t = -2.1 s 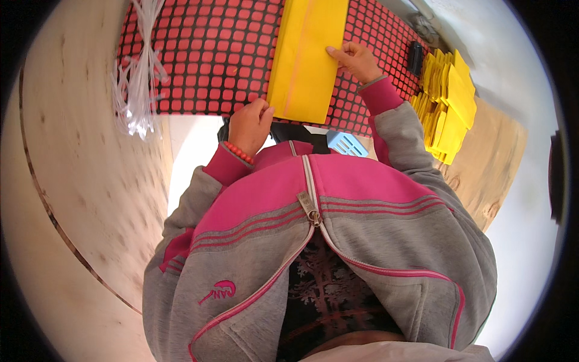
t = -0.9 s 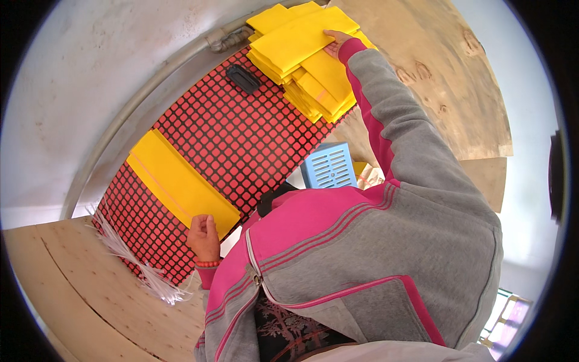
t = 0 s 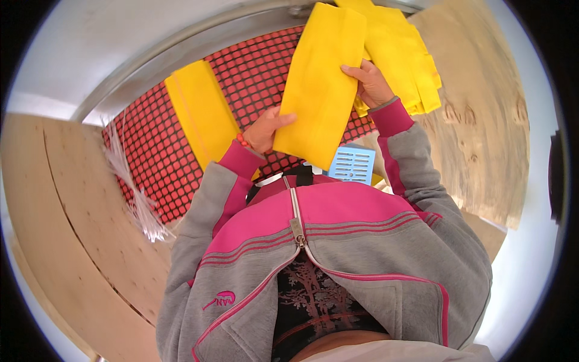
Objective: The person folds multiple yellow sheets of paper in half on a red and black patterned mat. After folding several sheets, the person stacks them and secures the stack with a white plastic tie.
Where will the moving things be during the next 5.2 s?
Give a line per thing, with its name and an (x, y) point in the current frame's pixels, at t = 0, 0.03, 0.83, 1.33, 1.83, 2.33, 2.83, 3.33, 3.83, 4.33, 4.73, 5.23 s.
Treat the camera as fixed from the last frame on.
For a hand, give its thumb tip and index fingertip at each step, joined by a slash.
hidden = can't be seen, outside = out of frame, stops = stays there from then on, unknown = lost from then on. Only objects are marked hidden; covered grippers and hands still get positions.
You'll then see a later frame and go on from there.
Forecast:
folded yellow paper: (321, 86) (312, 86) (221, 129) (219, 123) (218, 126) (223, 132) (225, 132) (227, 131) (226, 132) (208, 121) stops
left hand: (291, 106)/(309, 107) (288, 115)/(300, 111) (224, 174)/(225, 163) (224, 174)/(224, 161) (223, 175)/(226, 166) (228, 188)/(238, 184) (231, 185)/(243, 181) (231, 183)/(243, 179) (229, 183)/(243, 181) (230, 185)/(229, 181) (237, 169)/(225, 150) unknown
right hand: (349, 65)/(340, 58) (338, 65)/(330, 57) (218, 93)/(213, 94) (211, 68)/(207, 70) (211, 74)/(208, 76) (215, 73)/(210, 78) (216, 72)/(211, 78) (216, 70)/(211, 76) (216, 71)/(211, 76) (226, 73)/(228, 71) (326, 94)/(324, 84) (404, 68)/(411, 65)

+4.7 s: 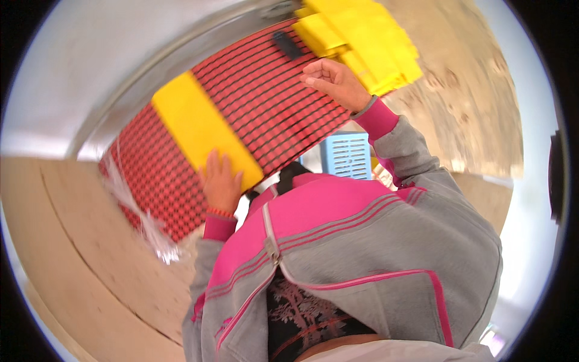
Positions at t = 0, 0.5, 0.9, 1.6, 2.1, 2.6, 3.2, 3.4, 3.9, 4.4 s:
folded yellow paper: (371, 43) (371, 43) (360, 28) (354, 34) (332, 58) (250, 90) (201, 141) (199, 141) (204, 145) (209, 149)
right hand: (311, 81)/(307, 72) (378, 45)/(384, 41) (368, 47)/(378, 45) (360, 40)/(361, 48) (337, 69)/(324, 71) (250, 44)/(242, 46) (187, 93)/(186, 92) (187, 94)/(186, 93) (189, 92)/(190, 93) (192, 91)/(190, 93)

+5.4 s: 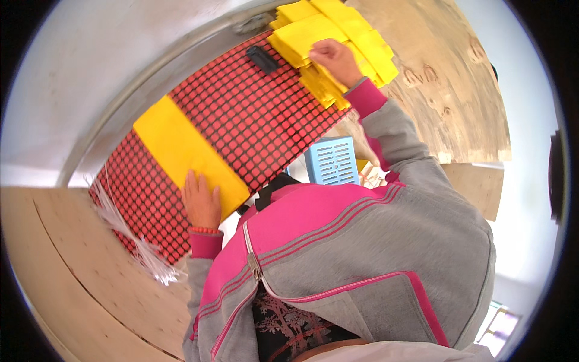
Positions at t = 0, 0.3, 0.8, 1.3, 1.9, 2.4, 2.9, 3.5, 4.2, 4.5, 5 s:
folded yellow paper: (360, 34) (360, 34) (353, 35) (355, 45) (318, 78) (214, 121) (192, 161) (196, 160) (205, 166) (206, 166) (203, 156)
left hand: (215, 188)/(201, 175) (209, 191)/(198, 177) (206, 193)/(195, 178) (280, 109)/(283, 107) (301, 104)/(308, 101) (236, 174)/(237, 161) (215, 202)/(218, 191) (222, 209)/(227, 200) (226, 212)/(240, 203) (223, 214)/(239, 206) (216, 220)/(228, 218)
right hand: (312, 56)/(314, 49) (366, 39)/(373, 36) (361, 39)/(370, 34) (361, 39)/(354, 44) (334, 53)/(323, 54) (202, 80)/(197, 80) (168, 129)/(168, 125) (174, 124)/(176, 122) (175, 123)/(174, 122) (174, 124)/(173, 122) (177, 120)/(179, 118)

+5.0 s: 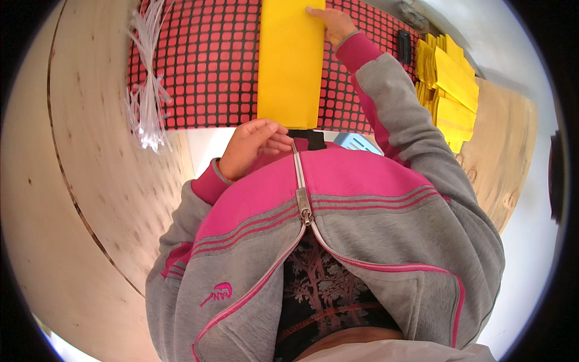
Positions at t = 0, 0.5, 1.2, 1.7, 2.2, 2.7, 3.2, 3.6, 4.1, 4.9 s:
folded yellow paper: (291, 59) (268, 41) (268, 41) (268, 41) (268, 41) (268, 41) (268, 41) hidden hidden hidden
folded yellow paper with pink stripe: (455, 122) (455, 122) (455, 122) (453, 118) (455, 119) (473, 101) (321, 38) (292, 44) (286, 60) (286, 69)
left hand: (271, 123)/(283, 131) (286, 89)/(286, 64) (274, 84)/(277, 59) (272, 84)/(276, 58) (272, 83)/(276, 57) (357, 70)/(352, 55) (303, 92)/(309, 86) (274, 90)/(284, 86) (269, 125)/(284, 121) (227, 126)/(237, 126)
right hand: (308, 11)/(305, 12) (366, 63)/(368, 57) (449, 134)/(445, 135) (456, 127)/(452, 127) (460, 121)/(458, 119) (479, 97)/(475, 84) (324, 13)/(310, 8) (298, 19)/(289, 17) (299, 23)/(290, 23) (302, 27)/(294, 27)

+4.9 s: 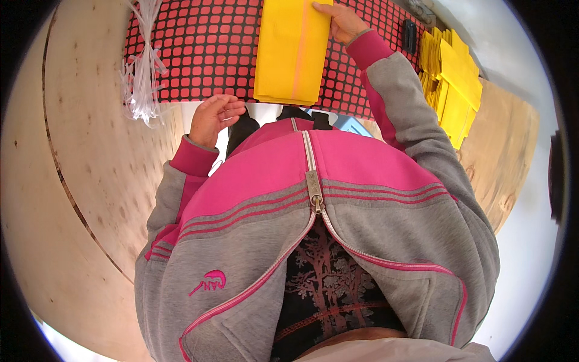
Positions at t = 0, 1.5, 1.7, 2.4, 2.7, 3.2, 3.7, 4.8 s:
folded yellow paper with pink stripe: (293, 43) (299, 18) (299, 18) (299, 18) (299, 18) (299, 18) (299, 18) hidden
folded yellow paper: (460, 74) (460, 74) (460, 74) (460, 74) (460, 74) (458, 74) (482, 79) (315, 19)
left hand: (227, 97)/(238, 98) (240, 94)/(243, 95) (263, 75)/(260, 62) (295, 76)/(303, 48) (295, 76)/(303, 47) (295, 78)/(304, 49) (313, 63)/(319, 29) (289, 49)/(298, 45)
right hand: (314, 5)/(305, 5) (318, 12)/(321, 21) (330, 17)/(334, 29) (457, 128)/(455, 127) (469, 105)/(463, 102) (468, 84)/(465, 86) (490, 87)/(490, 83) outside

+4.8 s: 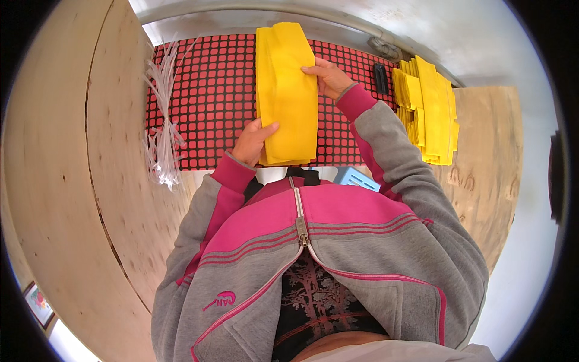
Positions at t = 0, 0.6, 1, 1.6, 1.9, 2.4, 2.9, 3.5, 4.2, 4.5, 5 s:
stack of folded yellow paper: hidden hidden hidden hidden hidden (283, 102) (287, 100) (296, 100) stops
folded yellow paper: (291, 92) (288, 95) (287, 106) (287, 104) (283, 104) (286, 102) (292, 100) (310, 97) stops
left hand: (276, 122)/(283, 116) (276, 139)/(285, 137) (271, 157)/(283, 153) (254, 165)/(263, 172) (243, 144)/(246, 143) (254, 122)/(257, 120) (261, 107)/(267, 116) (272, 93)/(283, 97) (279, 88)/(289, 91) stops
right hand: (304, 67)/(295, 63) (306, 70)/(300, 74) (304, 77)/(300, 80) (302, 85)/(314, 82) (293, 88)/(304, 70) (285, 102)/(294, 84) (291, 98)/(299, 81) (314, 77)/(310, 77) (319, 71)/(314, 73) stops

